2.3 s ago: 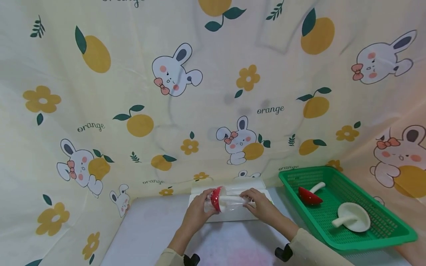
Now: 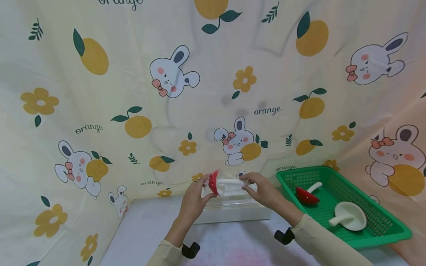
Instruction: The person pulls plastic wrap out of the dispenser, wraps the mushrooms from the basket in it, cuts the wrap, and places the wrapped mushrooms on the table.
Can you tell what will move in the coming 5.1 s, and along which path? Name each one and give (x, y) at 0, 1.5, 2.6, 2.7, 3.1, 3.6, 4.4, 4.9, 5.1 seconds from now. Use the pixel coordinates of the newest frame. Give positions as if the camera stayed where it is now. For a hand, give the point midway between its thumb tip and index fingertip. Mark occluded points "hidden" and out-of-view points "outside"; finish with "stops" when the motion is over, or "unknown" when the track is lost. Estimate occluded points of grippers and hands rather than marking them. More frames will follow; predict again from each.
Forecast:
red-capped toy mushroom in plastic wrap: (219, 184) (226, 222) (227, 223) (228, 223) (230, 221) (226, 222) stops
left hand: (217, 185) (223, 226) (225, 225) (225, 226) (229, 221) (240, 209) (255, 201) (265, 199) (267, 199)
right hand: (245, 184) (249, 225) (250, 226) (251, 225) (262, 215) (270, 203) (267, 199) stops

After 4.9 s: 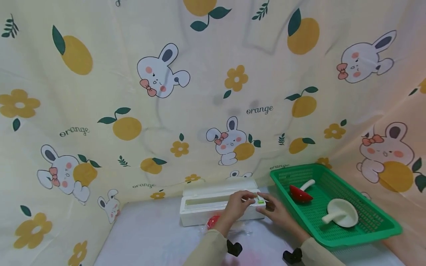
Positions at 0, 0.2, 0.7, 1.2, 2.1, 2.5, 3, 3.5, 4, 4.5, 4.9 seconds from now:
small green sliding cutter: (261, 202) (261, 202) (262, 202) (261, 202) (253, 203) (235, 205) (213, 207) (189, 210) (187, 210) stops
left hand: (259, 198) (261, 198) (264, 201) (263, 202) (255, 203) (237, 205) (214, 208) (191, 210) (189, 210) (187, 209) (199, 210)

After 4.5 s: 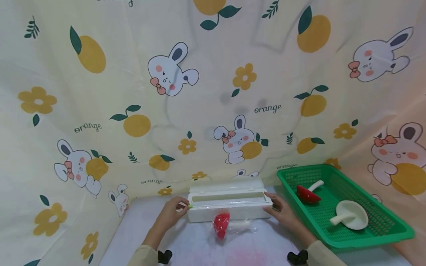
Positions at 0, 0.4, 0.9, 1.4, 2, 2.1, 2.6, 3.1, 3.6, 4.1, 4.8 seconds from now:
red-capped toy mushroom in plastic wrap: (226, 225) (226, 225) (226, 225) (228, 230) (230, 239) (229, 239) (230, 233) (230, 232) (229, 228) (226, 226) (226, 219)
left hand: (193, 206) (206, 207) (207, 209) (210, 217) (222, 239) (224, 241) (222, 232) (223, 228) (222, 227) (219, 224) (216, 215)
right hand: (267, 199) (268, 198) (266, 205) (262, 218) (255, 239) (254, 240) (250, 227) (246, 230) (248, 229) (245, 225) (245, 222)

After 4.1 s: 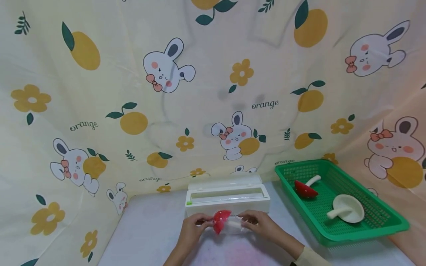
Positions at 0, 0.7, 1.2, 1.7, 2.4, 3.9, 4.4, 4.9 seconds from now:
red-capped toy mushroom in plastic wrap: (224, 222) (223, 216) (222, 220) (222, 218) (222, 222) (220, 219) (219, 220) (219, 212)
left hand: (217, 220) (215, 212) (216, 213) (216, 211) (217, 213) (214, 213) stops

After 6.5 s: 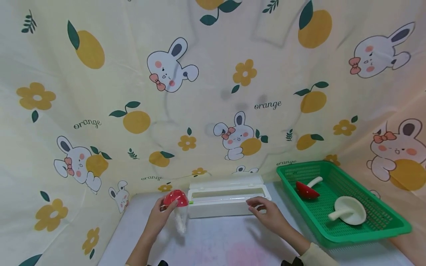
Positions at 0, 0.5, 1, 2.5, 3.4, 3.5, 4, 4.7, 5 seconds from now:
red-capped toy mushroom in plastic wrap: (177, 205) (173, 205) (173, 207) (154, 212) stops
left hand: (177, 198) (171, 197) (172, 198) (203, 197) (203, 196) (203, 195) (202, 193) (201, 187) (201, 184)
right hand: (252, 206) (259, 194) (260, 192) (259, 192) (260, 190) (260, 189) (260, 188) (261, 182) (262, 177)

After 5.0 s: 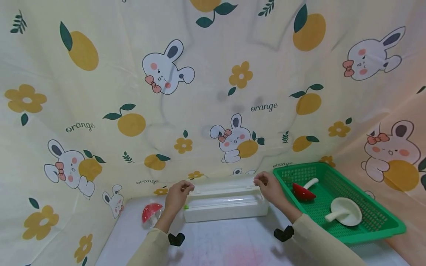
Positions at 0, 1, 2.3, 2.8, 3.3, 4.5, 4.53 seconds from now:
clear plastic wrap sheet: (224, 194) (224, 188) (224, 180) (224, 177) (224, 174) (226, 197) (227, 198)
left hand: (197, 186) (196, 176) (193, 164) (191, 159) (191, 154) (187, 197) (187, 200)
right hand: (259, 179) (259, 168) (262, 154) (263, 149) (265, 143) (278, 181) (278, 183)

